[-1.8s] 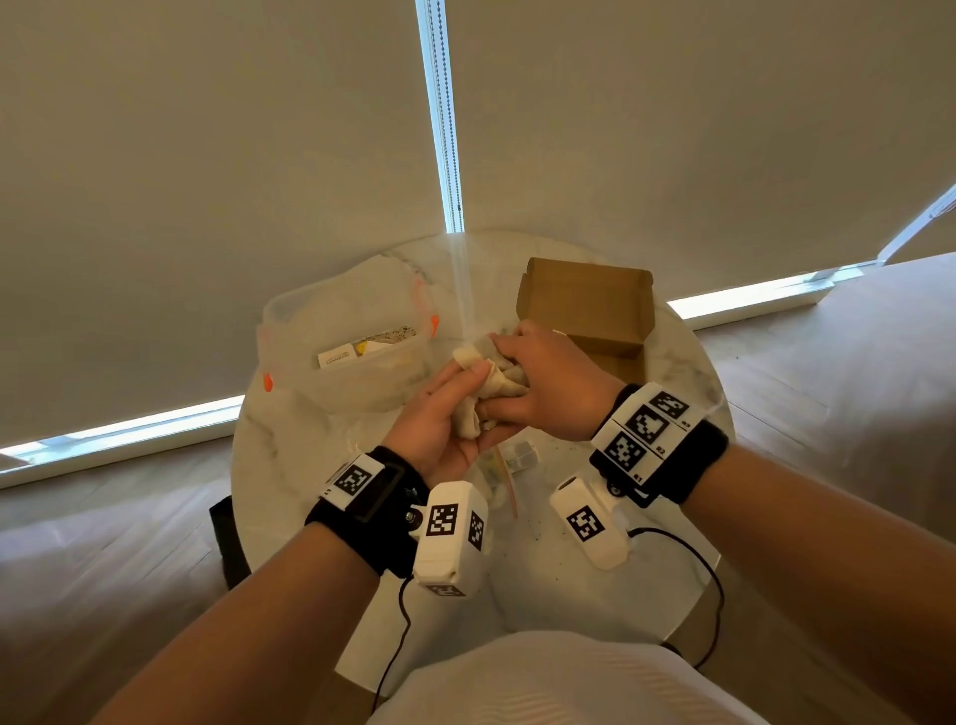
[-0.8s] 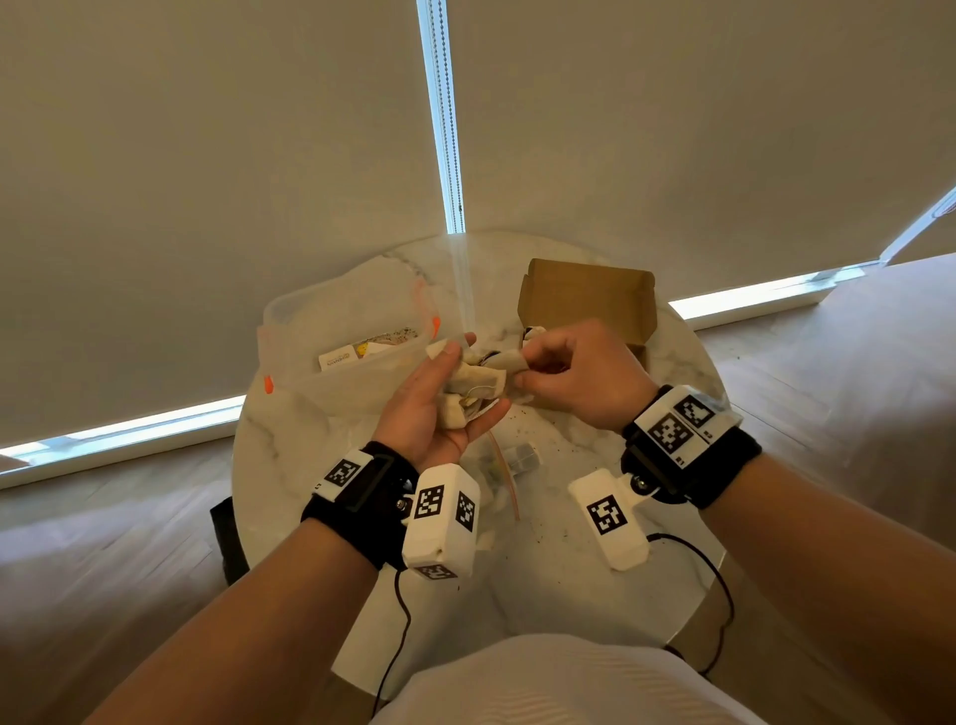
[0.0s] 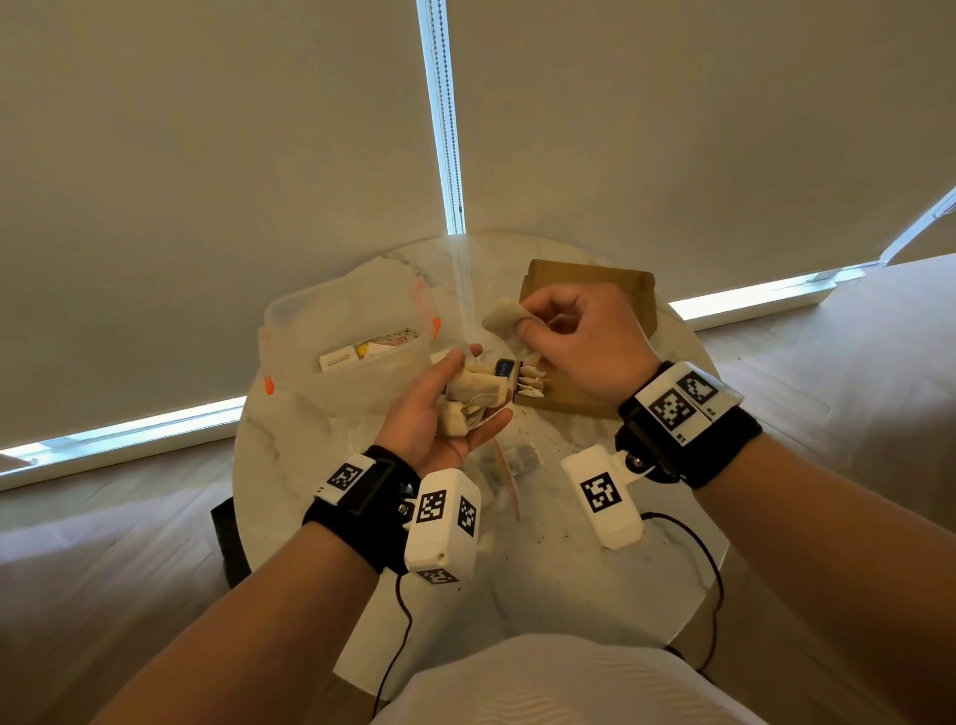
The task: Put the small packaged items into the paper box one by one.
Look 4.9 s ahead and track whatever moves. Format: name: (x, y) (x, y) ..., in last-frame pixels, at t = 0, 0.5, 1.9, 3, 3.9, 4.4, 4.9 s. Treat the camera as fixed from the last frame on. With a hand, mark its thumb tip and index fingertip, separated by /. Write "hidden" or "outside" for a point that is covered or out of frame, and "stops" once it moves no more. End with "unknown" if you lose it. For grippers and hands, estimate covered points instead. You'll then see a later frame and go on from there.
bunch of tea bags: (472, 398) (463, 393) (443, 399) (445, 402) (451, 392) (460, 394) (446, 386)
tea bag with yellow tag: (506, 317) (513, 347) (513, 351) (529, 349) (497, 371) (499, 368) (572, 331)
left hand: (461, 352)/(483, 352) (453, 346)/(473, 346) (443, 356)/(458, 356) (477, 376)/(474, 380) (479, 366)/(479, 368) (500, 375)/(494, 369) (476, 370)/(474, 369)
right hand: (518, 319)/(511, 317) (522, 340)/(521, 331) (524, 327)/(517, 335) (538, 329)/(528, 329) (491, 359)/(521, 347) (502, 346)/(500, 351) (577, 316)/(578, 313)

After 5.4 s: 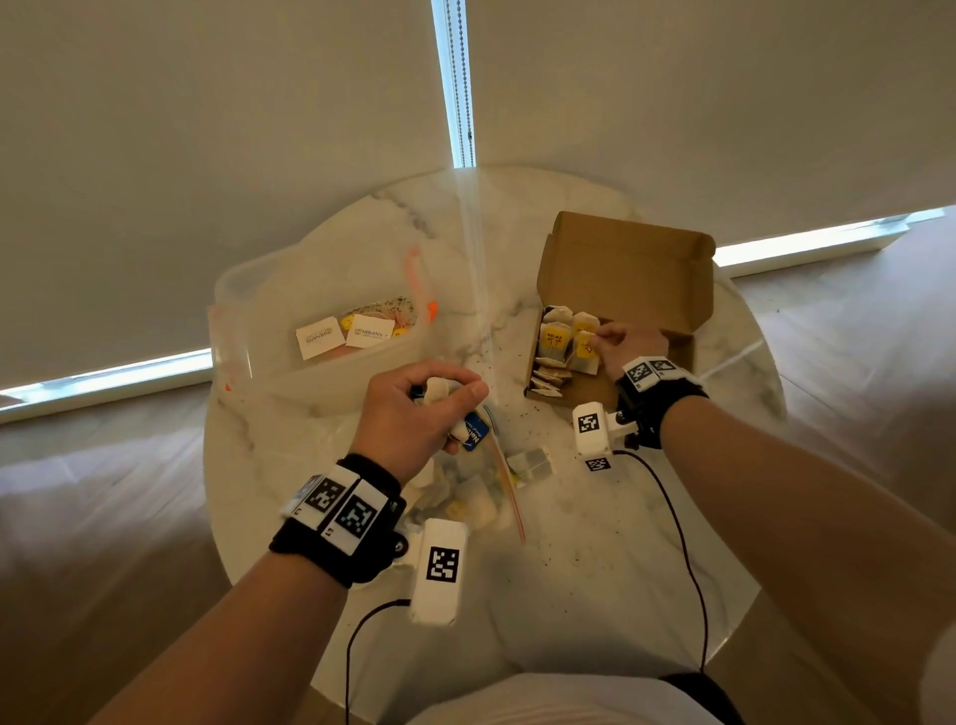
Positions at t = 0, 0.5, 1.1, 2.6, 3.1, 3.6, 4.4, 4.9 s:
bunch of tea bags: (447, 402) (447, 400) (444, 432) (420, 473) (413, 459) (408, 452) (408, 447) (404, 438)
tea bag with blue tag: hidden hidden (478, 433) (486, 451) (486, 445) (515, 417) (421, 459) (446, 455)
left hand: (483, 385)/(481, 382) (482, 383)/(478, 381) (437, 366)/(474, 388) (428, 408)/(456, 417) (464, 436)/(464, 426) (446, 423)/(441, 375) (413, 395)/(440, 369) (407, 383)/(430, 394)
right hand: (592, 335)/(596, 331) (580, 343)/(596, 347) (483, 407)/(486, 394) (511, 420)/(500, 412) (505, 416)/(496, 406) (525, 392)/(525, 386) (461, 527)/(458, 521) (462, 476)/(454, 458)

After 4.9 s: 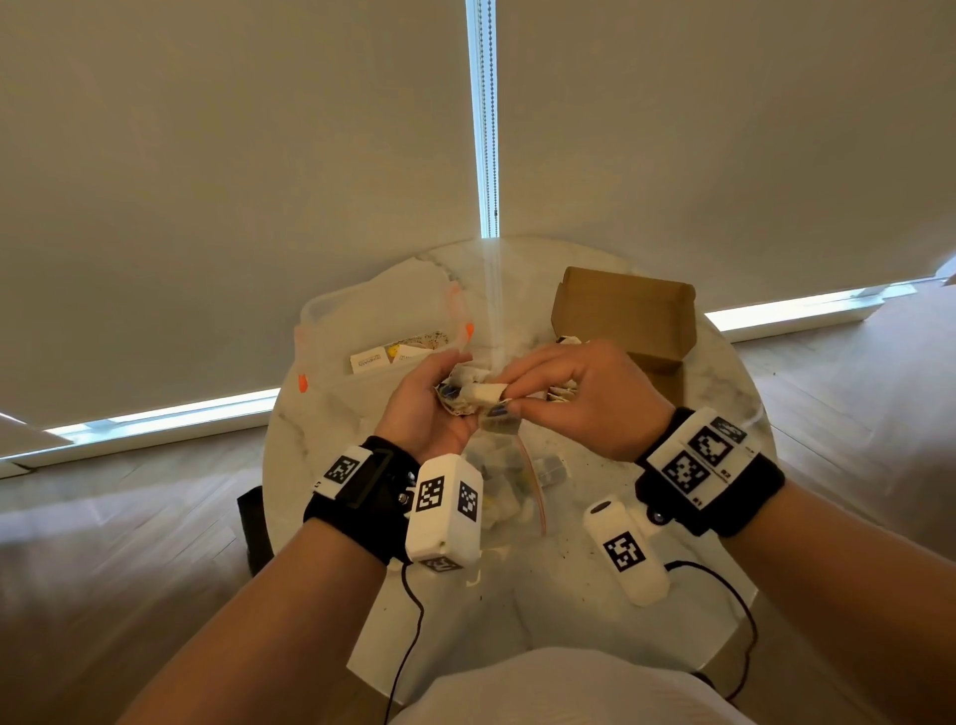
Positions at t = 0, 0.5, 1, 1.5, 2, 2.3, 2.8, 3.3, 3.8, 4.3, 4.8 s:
bunch of tea bags: (460, 392) (445, 400) (422, 390) (479, 403) (471, 383) (457, 383) (475, 372) (472, 372) (481, 376) (482, 353) (484, 360)
tea bag with blue tag: (493, 398) (536, 382) (560, 353) (533, 401) (519, 376) (532, 363) (544, 409) (527, 402) (534, 384) (600, 315) (589, 390)
left hand: (464, 352)/(481, 359) (470, 369)/(457, 364) (458, 379)/(447, 375) (514, 359)/(521, 376) (492, 343)/(488, 342) (493, 372)/(490, 375) (515, 379)/(521, 364) (512, 367)/(518, 365) (522, 373)/(522, 370) (516, 342)/(516, 337) (514, 353)/(517, 351)
right hand: (507, 403)/(500, 393) (556, 374)/(552, 363) (580, 341)/(578, 334) (543, 385)/(537, 376) (534, 386)/(527, 377) (551, 353)/(545, 345) (546, 398)/(540, 391) (542, 389)/(532, 373) (535, 375)/(538, 371) (608, 314)/(610, 307) (591, 386)/(596, 381)

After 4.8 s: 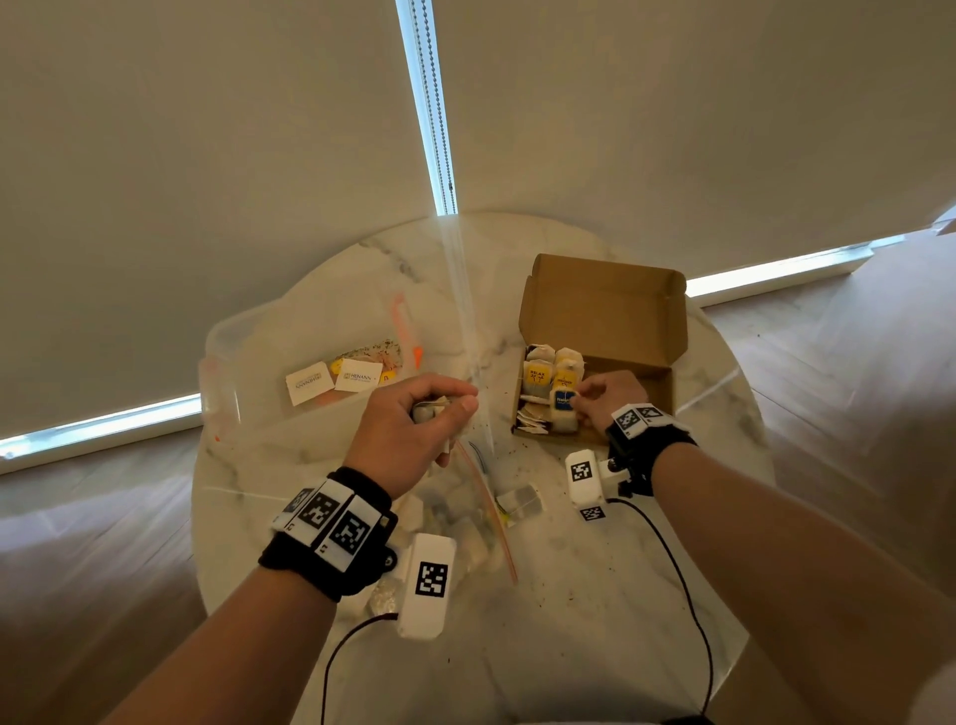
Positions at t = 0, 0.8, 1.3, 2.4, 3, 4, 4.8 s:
bunch of tea bags: (430, 411) (443, 444) (421, 481) (432, 504) (409, 507) hidden (373, 407)
tea bag with blue tag: hidden hidden hidden hidden (489, 410) (470, 448) (462, 407)
left hand: (468, 400)/(471, 395) (438, 380)/(470, 407) (378, 406)/(448, 412) (434, 469)/(449, 438) (413, 461)/(422, 467) (456, 414)/(467, 410) (433, 382)/(438, 381)
right hand: (568, 401)/(573, 393) (582, 384)/(580, 379) (433, 514)/(434, 467) (462, 500)/(450, 485) (516, 404)/(512, 411) (480, 424)/(479, 397) (472, 479)/(466, 483)

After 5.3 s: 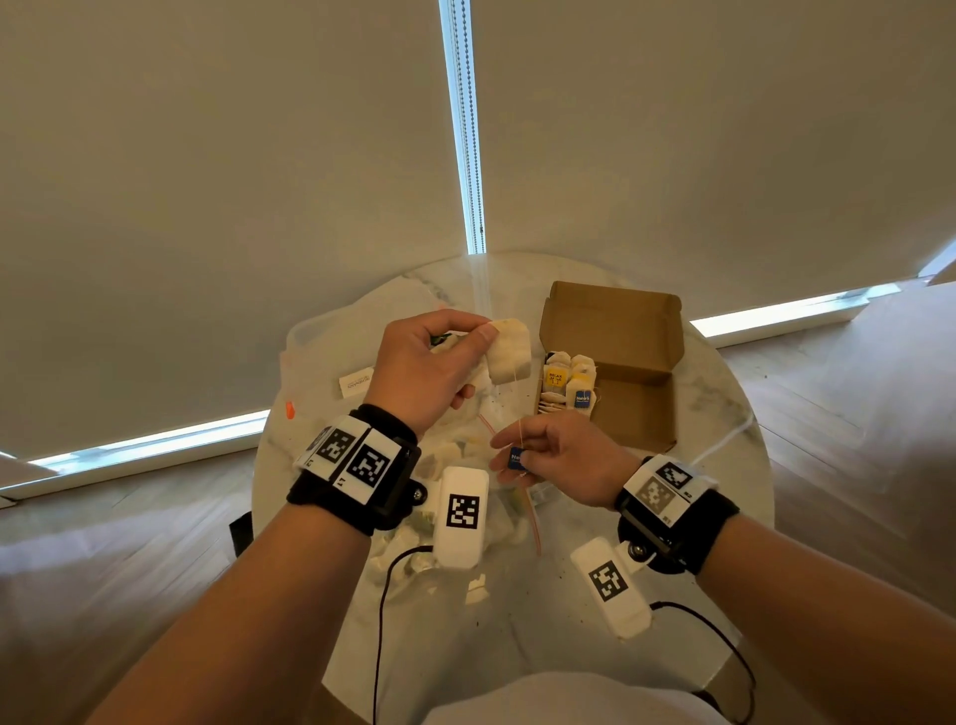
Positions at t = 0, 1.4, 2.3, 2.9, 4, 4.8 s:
bunch of tea bags: (445, 342) (447, 372) (440, 365) (449, 430) (456, 430) (459, 431)
tea bag with blue tag: (508, 351) (512, 381) (505, 372) (504, 431) (502, 405) (496, 390)
left hand: (489, 325)/(493, 327) (491, 357)/(497, 361) (482, 347)/(487, 352) (488, 414)/(491, 422) (429, 358)/(487, 378) (472, 406)/(497, 376)
right hand: (524, 456)/(495, 447) (522, 452)/(528, 438) (518, 431)/(508, 427) (511, 370)/(498, 365) (511, 388)/(522, 373) (489, 410)/(475, 394)

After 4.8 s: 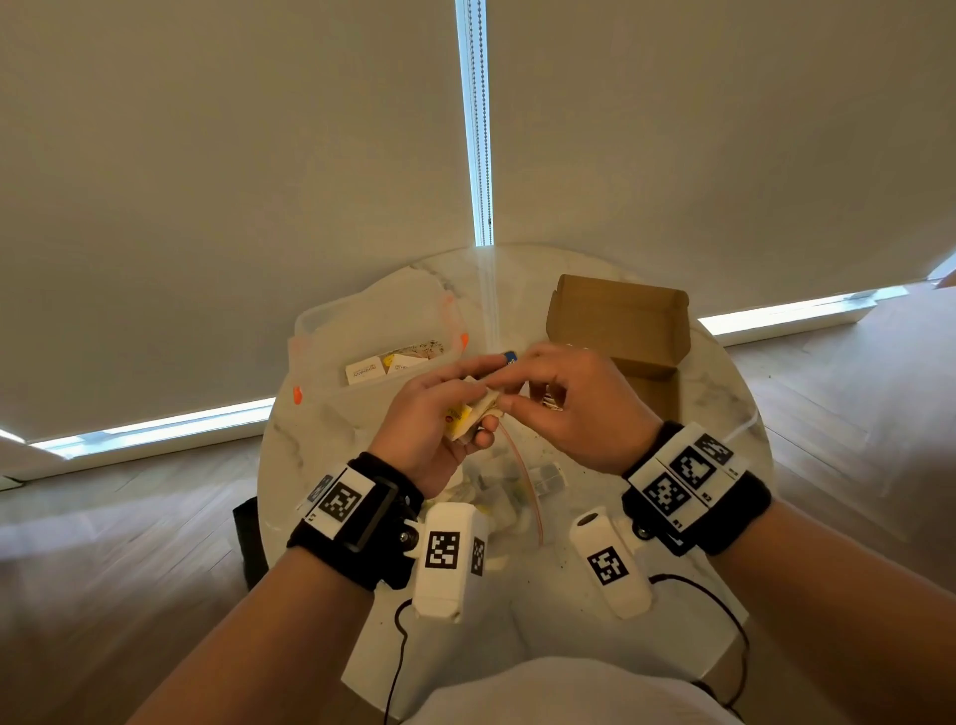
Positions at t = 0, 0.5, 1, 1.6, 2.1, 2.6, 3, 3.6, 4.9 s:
bunch of tea bags: (468, 417) (456, 411) (455, 404) (479, 417) (484, 415) (487, 404) stops
tea bag with blue tag: (505, 377) (500, 385) (516, 376) (530, 372) (525, 380) (530, 367) (534, 359) (572, 345) (611, 389)
left hand: (481, 393)/(506, 364) (465, 391)/(498, 366) (460, 385)/(488, 353) (486, 401)/(525, 368) (490, 398)/(524, 365) (490, 389)/(519, 352) (487, 391)/(518, 364) (488, 387)/(516, 358) (488, 390)/(513, 365)
right hand: (499, 397)/(484, 381) (528, 381)/(523, 386) (535, 380)/(527, 379) (543, 371)/(539, 359) (528, 373)/(526, 360) (532, 364)/(532, 355) (542, 358)/(545, 348) (575, 345)/(580, 329) (610, 385)/(614, 377)

